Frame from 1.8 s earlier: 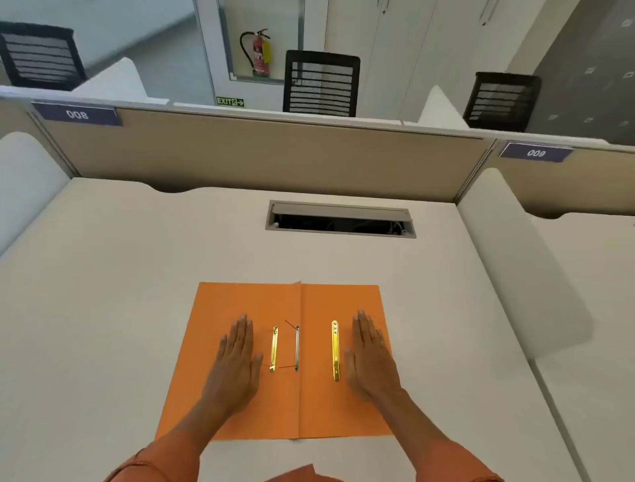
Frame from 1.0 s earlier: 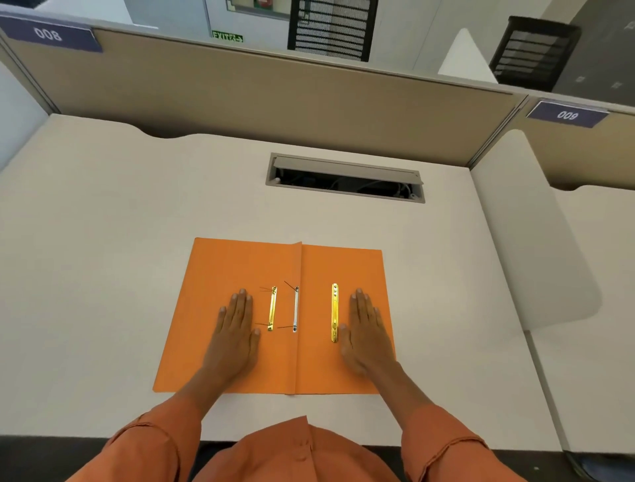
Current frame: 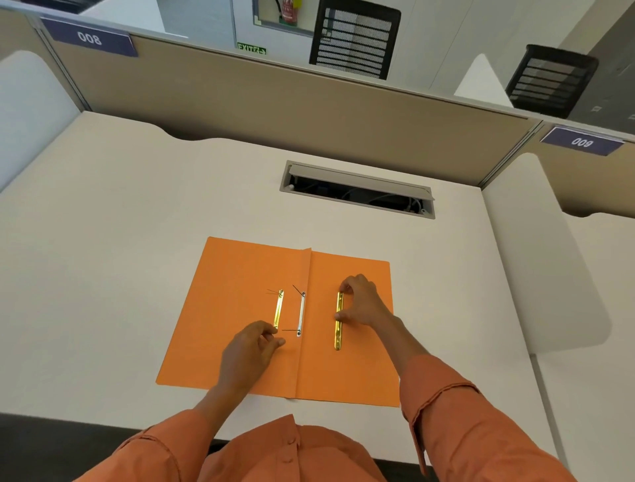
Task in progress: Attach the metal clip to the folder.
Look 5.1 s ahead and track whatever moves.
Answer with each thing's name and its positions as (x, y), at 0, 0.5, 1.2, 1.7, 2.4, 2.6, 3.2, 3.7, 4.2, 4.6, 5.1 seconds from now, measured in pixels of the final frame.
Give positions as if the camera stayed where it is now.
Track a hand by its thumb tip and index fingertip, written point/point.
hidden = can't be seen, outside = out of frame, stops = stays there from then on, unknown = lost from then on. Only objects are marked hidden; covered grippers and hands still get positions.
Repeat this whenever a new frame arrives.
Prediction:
gold metal clip bar: (338, 321) (339, 325) (314, 309) (302, 311) (301, 310) (301, 309) (300, 308) (298, 310) stops
left hand: (281, 341)/(276, 335) (283, 336)/(283, 331) (295, 332)/(298, 327) (294, 333)/(299, 327) (293, 333)/(297, 328) (294, 333)/(297, 328) (291, 295)/(300, 286) (290, 301)/(299, 299) (293, 302)/(301, 297) (280, 302)/(288, 295) (285, 340)/(303, 331)
right hand: (333, 319)/(341, 291) (333, 324)/(342, 295) (312, 301)/(319, 277) (299, 303)/(306, 280) (299, 301)/(306, 279) (300, 301)/(307, 279) (298, 296)/(304, 277) (298, 299)/(302, 279) (298, 301)/(303, 281) (297, 303)/(303, 284) (298, 308)/(306, 290)

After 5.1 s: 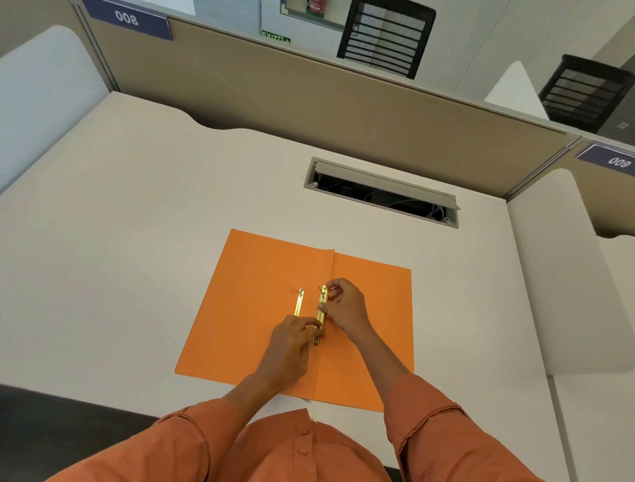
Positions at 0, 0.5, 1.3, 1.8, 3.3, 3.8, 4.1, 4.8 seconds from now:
left hand: (304, 340)/(323, 333) (317, 346)/(324, 323) (317, 346)/(321, 325) (319, 345)/(321, 326) (289, 342)/(319, 327) (285, 325)/(320, 317) (291, 321)/(321, 314) (294, 326)/(320, 318)
right hand: (319, 309)/(327, 291) (319, 304)/(324, 288) (333, 289)/(329, 292) (333, 287)/(325, 286) (315, 327)/(322, 331) (324, 344)/(321, 340) (323, 342)/(318, 337) (318, 345)/(314, 357)

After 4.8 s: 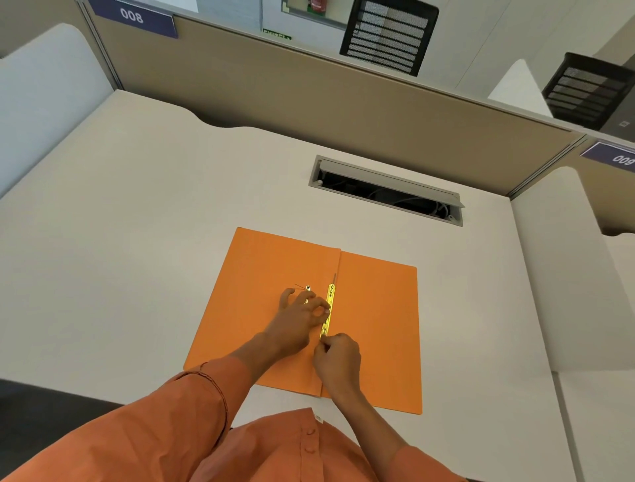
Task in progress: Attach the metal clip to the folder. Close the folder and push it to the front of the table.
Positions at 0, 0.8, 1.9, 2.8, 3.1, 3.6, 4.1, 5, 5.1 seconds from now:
orange paper folder: (316, 316) (316, 316) (316, 316) (325, 320) (335, 324) (369, 330) (373, 323) (367, 326) (367, 327)
left hand: (301, 323)/(327, 315) (301, 326)/(327, 315) (232, 334)/(206, 318) (218, 299)/(227, 301) (260, 299)/(266, 297) (343, 318)/(346, 310) (342, 341)/(339, 336) (329, 346)/(310, 332) (330, 345)/(311, 332)
right hand: (325, 342)/(321, 354) (324, 348)/(321, 346) (318, 371)/(325, 350) (324, 372)/(328, 356) (337, 361)/(338, 348) (385, 336)/(376, 326) (461, 337)/(411, 337) (405, 380)/(415, 364) (404, 381)/(414, 363)

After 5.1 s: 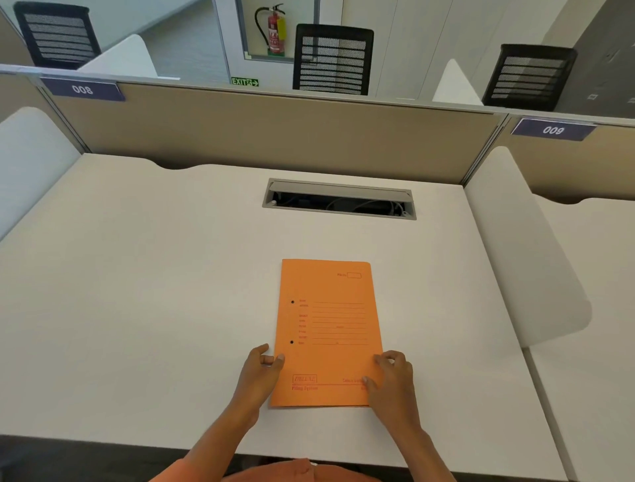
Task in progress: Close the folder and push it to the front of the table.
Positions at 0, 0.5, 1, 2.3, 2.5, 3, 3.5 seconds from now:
orange paper folder: (327, 331) (329, 331) (325, 325) (199, 196) (201, 198) (210, 197) (211, 197)
left hand: (281, 353)/(267, 344) (285, 359)/(284, 349) (277, 350)/(280, 337) (148, 219)/(152, 209) (153, 216)/(158, 207) (167, 210)/(168, 205) (172, 213)/(163, 209)
right hand: (365, 378)/(374, 359) (366, 376)/(381, 352) (379, 366)/(380, 346) (240, 236)/(222, 218) (236, 234)/(221, 222) (242, 230)/(232, 222) (239, 227)/(238, 226)

